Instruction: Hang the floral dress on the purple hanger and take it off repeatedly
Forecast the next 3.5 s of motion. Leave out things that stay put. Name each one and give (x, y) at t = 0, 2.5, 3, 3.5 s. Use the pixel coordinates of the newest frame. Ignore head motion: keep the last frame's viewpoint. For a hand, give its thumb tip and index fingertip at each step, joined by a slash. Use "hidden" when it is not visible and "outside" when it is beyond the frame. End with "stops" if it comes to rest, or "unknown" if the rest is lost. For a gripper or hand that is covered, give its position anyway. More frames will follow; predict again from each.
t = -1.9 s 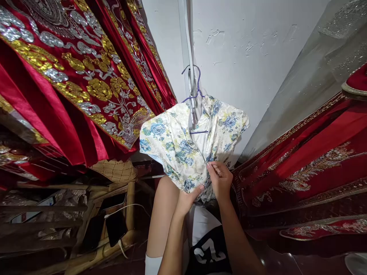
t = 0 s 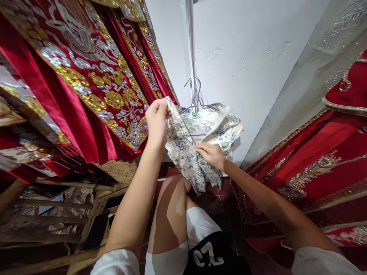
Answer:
white and blue floral dress: (198, 145) (202, 163) (201, 160) (196, 159)
left hand: (168, 101)/(170, 110) (189, 172)/(190, 159) (181, 166)/(174, 173) (157, 148)/(166, 147)
right hand: (198, 147)/(195, 148) (196, 151)/(206, 148) (210, 128)/(212, 127) (215, 133)/(217, 133)

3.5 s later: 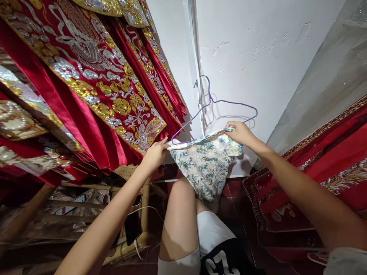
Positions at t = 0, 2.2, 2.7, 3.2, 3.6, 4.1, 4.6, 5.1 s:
white and blue floral dress: (205, 162) (206, 153) (195, 145) (203, 156) (199, 156) (204, 151) (210, 148) (210, 152)
purple wire hanger: (212, 109) hidden hidden (200, 111) (196, 114) stops
right hand: (224, 133)/(226, 133) (223, 229)/(202, 176) (221, 204)/(202, 191) (213, 179)/(213, 189) (209, 167)/(212, 179) (205, 178)/(207, 188) (210, 165)/(209, 176) (204, 125)/(205, 136)

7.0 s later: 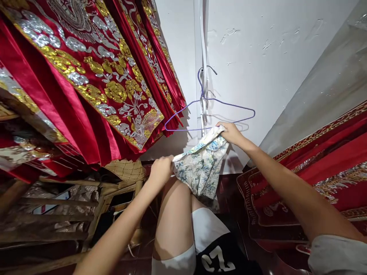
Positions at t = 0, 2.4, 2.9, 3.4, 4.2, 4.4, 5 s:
white and blue floral dress: (202, 163) (217, 153) (190, 197) (205, 154) (195, 141) (203, 147) (207, 146)
purple wire hanger: (206, 107) (204, 98) (148, 148) (218, 101) (206, 92) (210, 98) (210, 98)
left hand: (172, 164)/(174, 166) (171, 119)/(175, 117) (155, 111)/(166, 128) (186, 136)/(194, 134) (200, 161)/(192, 150) (203, 171)/(195, 160) (206, 172)/(208, 171)
right hand: (219, 133)/(213, 130) (266, 109)/(248, 108) (220, 185)/(200, 149) (239, 130)/(245, 118) (224, 130)/(228, 110) (214, 156)/(217, 147) (205, 167)/(208, 177)

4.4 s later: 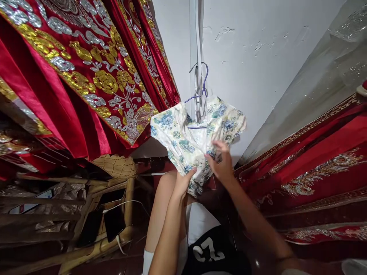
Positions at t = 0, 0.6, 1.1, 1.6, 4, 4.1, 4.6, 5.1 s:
white and blue floral dress: (196, 144) (200, 142) (199, 135) stops
black smartphone with white cable: (114, 222) (114, 222) (114, 222) (113, 217) (145, 205) (146, 204) (136, 203) (117, 218)
left hand: (196, 167)/(189, 157) (199, 169)/(201, 168) (175, 173)/(175, 169) (127, 218)/(103, 223) (156, 215)/(132, 196) (157, 214)/(133, 196) (146, 211)/(125, 196) (126, 226)/(109, 219)
right hand: (207, 153)/(211, 144) (198, 164)/(200, 173) (203, 124)/(195, 127) (174, 216)/(170, 226) (155, 186)/(147, 194) (155, 186)/(148, 195) (158, 185)/(147, 189) (182, 200)/(168, 217)

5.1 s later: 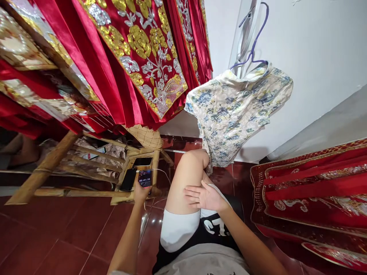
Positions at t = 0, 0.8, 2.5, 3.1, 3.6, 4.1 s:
white and blue floral dress: (232, 113) (232, 113) (219, 123) (228, 159) (240, 166) (218, 143)
left hand: (151, 186)/(140, 177) (160, 173)/(152, 168) (169, 79)/(176, 86) (244, 140)/(244, 148) (226, 137)/(230, 143) (196, 146)/(184, 148)
right hand: (199, 179)/(186, 189) (228, 174)/(217, 171) (230, 131)/(232, 139) (237, 128)/(231, 143) (232, 164)/(234, 164) unknown

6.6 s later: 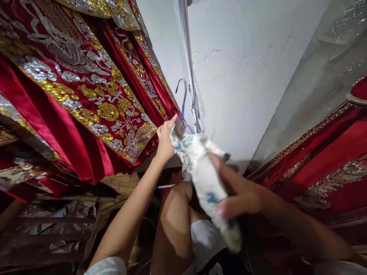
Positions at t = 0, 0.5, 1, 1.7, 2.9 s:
white and blue floral dress: (204, 176) (177, 143) (187, 162) (187, 159) (200, 154)
purple wire hanger: (183, 115) hidden hidden (192, 112) (192, 112)
right hand: (217, 203)/(193, 162) (221, 192)/(195, 179) (206, 178)/(208, 182) (206, 179)/(208, 188) (203, 177)/(212, 188)

